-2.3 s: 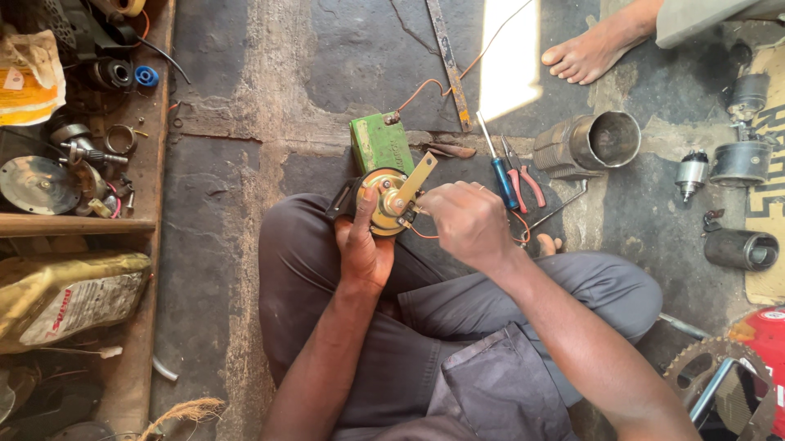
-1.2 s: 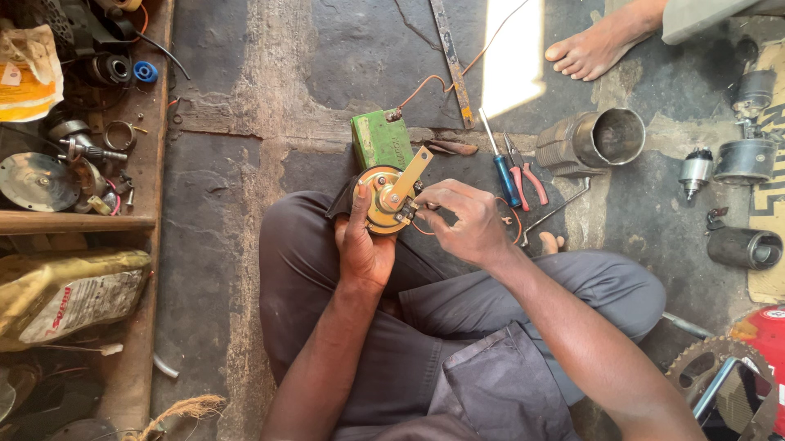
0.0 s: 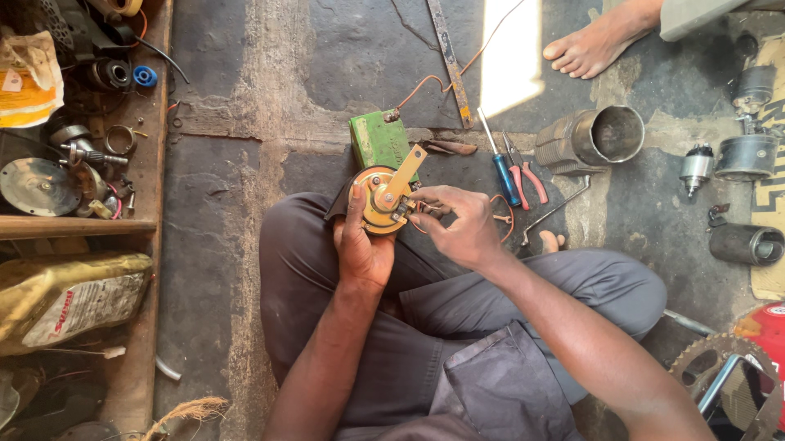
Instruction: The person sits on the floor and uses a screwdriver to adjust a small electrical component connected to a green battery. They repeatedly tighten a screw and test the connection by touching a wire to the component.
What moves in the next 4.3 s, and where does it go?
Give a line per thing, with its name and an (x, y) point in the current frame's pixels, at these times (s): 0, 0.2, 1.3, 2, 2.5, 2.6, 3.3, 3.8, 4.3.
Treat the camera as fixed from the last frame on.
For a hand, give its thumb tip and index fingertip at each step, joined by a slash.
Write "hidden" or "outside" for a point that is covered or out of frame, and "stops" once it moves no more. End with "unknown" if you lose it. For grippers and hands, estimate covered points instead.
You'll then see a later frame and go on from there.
orange test wire: (423, 229) (422, 229) (431, 211) (420, 212) (422, 231) (421, 233) (423, 229) (429, 211) (435, 215)
right hand: (411, 216)/(415, 193) (408, 214)/(413, 193) (414, 213)/(430, 172) (410, 221)/(421, 177) (416, 203)/(416, 192) (417, 202)/(417, 192) (416, 207)/(413, 199) (409, 209)/(423, 185) (422, 212)/(432, 184)

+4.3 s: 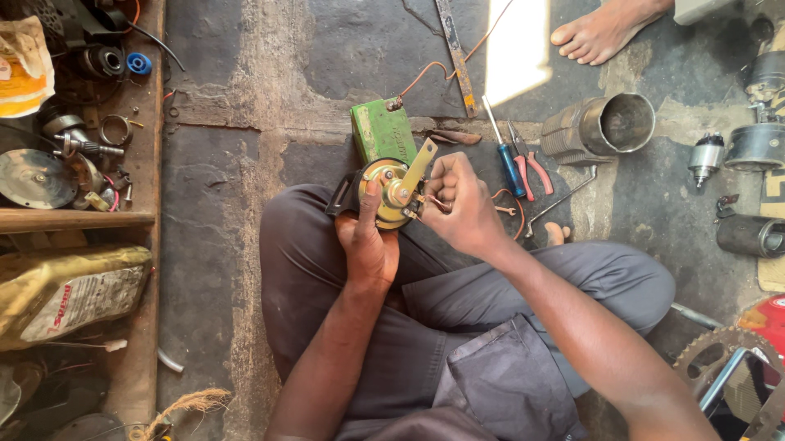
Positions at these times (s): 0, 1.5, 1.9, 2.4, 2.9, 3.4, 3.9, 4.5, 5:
brass and black horn with metal bracket: (384, 192) (386, 194) (383, 193) (383, 191) (379, 194) (377, 196) (374, 192) (372, 193) (390, 215)
orange test wire: (439, 206) (441, 209) (432, 225) (429, 223) (426, 223) (449, 252) (511, 228) (509, 221) (449, 258)
left hand: (371, 186)/(374, 172) (369, 186)/(374, 173) (367, 185)/(372, 172) (368, 184)/(372, 171) (378, 197)/(360, 177) (378, 209)/(348, 181) (361, 197)/(353, 178) (359, 199)/(354, 178) (381, 240)/(359, 197)
right hand: (425, 204)/(436, 175) (425, 225)/(419, 194) (425, 205)/(422, 191) (434, 193)/(428, 189) (429, 193)/(433, 198) (421, 205)/(414, 194) (414, 201)/(421, 180) (418, 202)/(419, 195) (438, 218)/(427, 220)

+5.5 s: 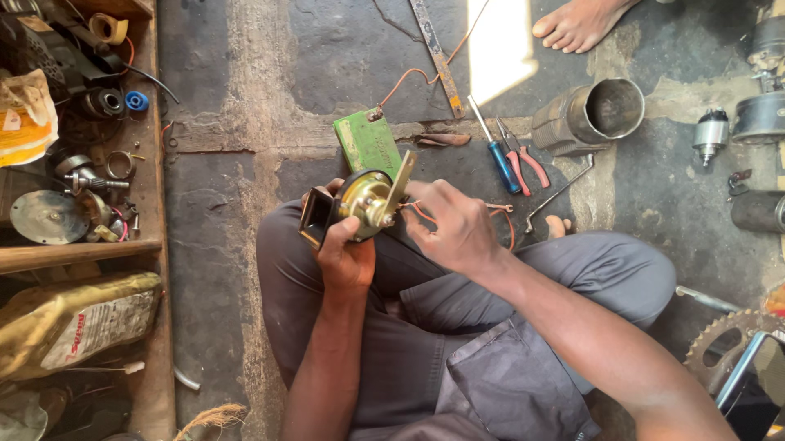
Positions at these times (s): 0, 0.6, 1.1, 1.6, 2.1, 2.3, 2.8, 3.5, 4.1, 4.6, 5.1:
brass and black horn with metal bracket: (361, 205) (358, 199) (351, 224) (351, 233) (357, 203) (359, 205) (358, 218) (395, 150) (385, 162) (366, 139) (346, 77)
orange test wire: (427, 218) (506, 221) (493, 224) (491, 227) (504, 237) (506, 239) (416, 243) (431, 241) (421, 227) (424, 232) (414, 229)
green battery: (368, 145) (368, 145) (368, 145) (368, 145) (368, 145) (368, 145) (368, 145) (347, 141) (354, 139) (378, 182) (360, 169)
left hand: (351, 224)/(327, 192) (336, 207)/(345, 182) (338, 248)/(322, 205) (333, 252)/(327, 208) (332, 209)/(344, 185) (330, 209)/(345, 186) (338, 240)/(327, 199) (367, 139)/(375, 124) (357, 152)/(368, 139) (352, 145)/(336, 120) (335, 80)/(323, 55)
right hand: (409, 212)/(407, 186) (407, 207)/(402, 194) (406, 229)/(402, 224) (395, 250)/(395, 247) (408, 219)/(406, 208) (404, 222)/(404, 208) (408, 224)/(408, 233) (445, 169)/(439, 152) (429, 170)/(432, 171) (416, 170)/(404, 155) (402, 170)/(430, 121)

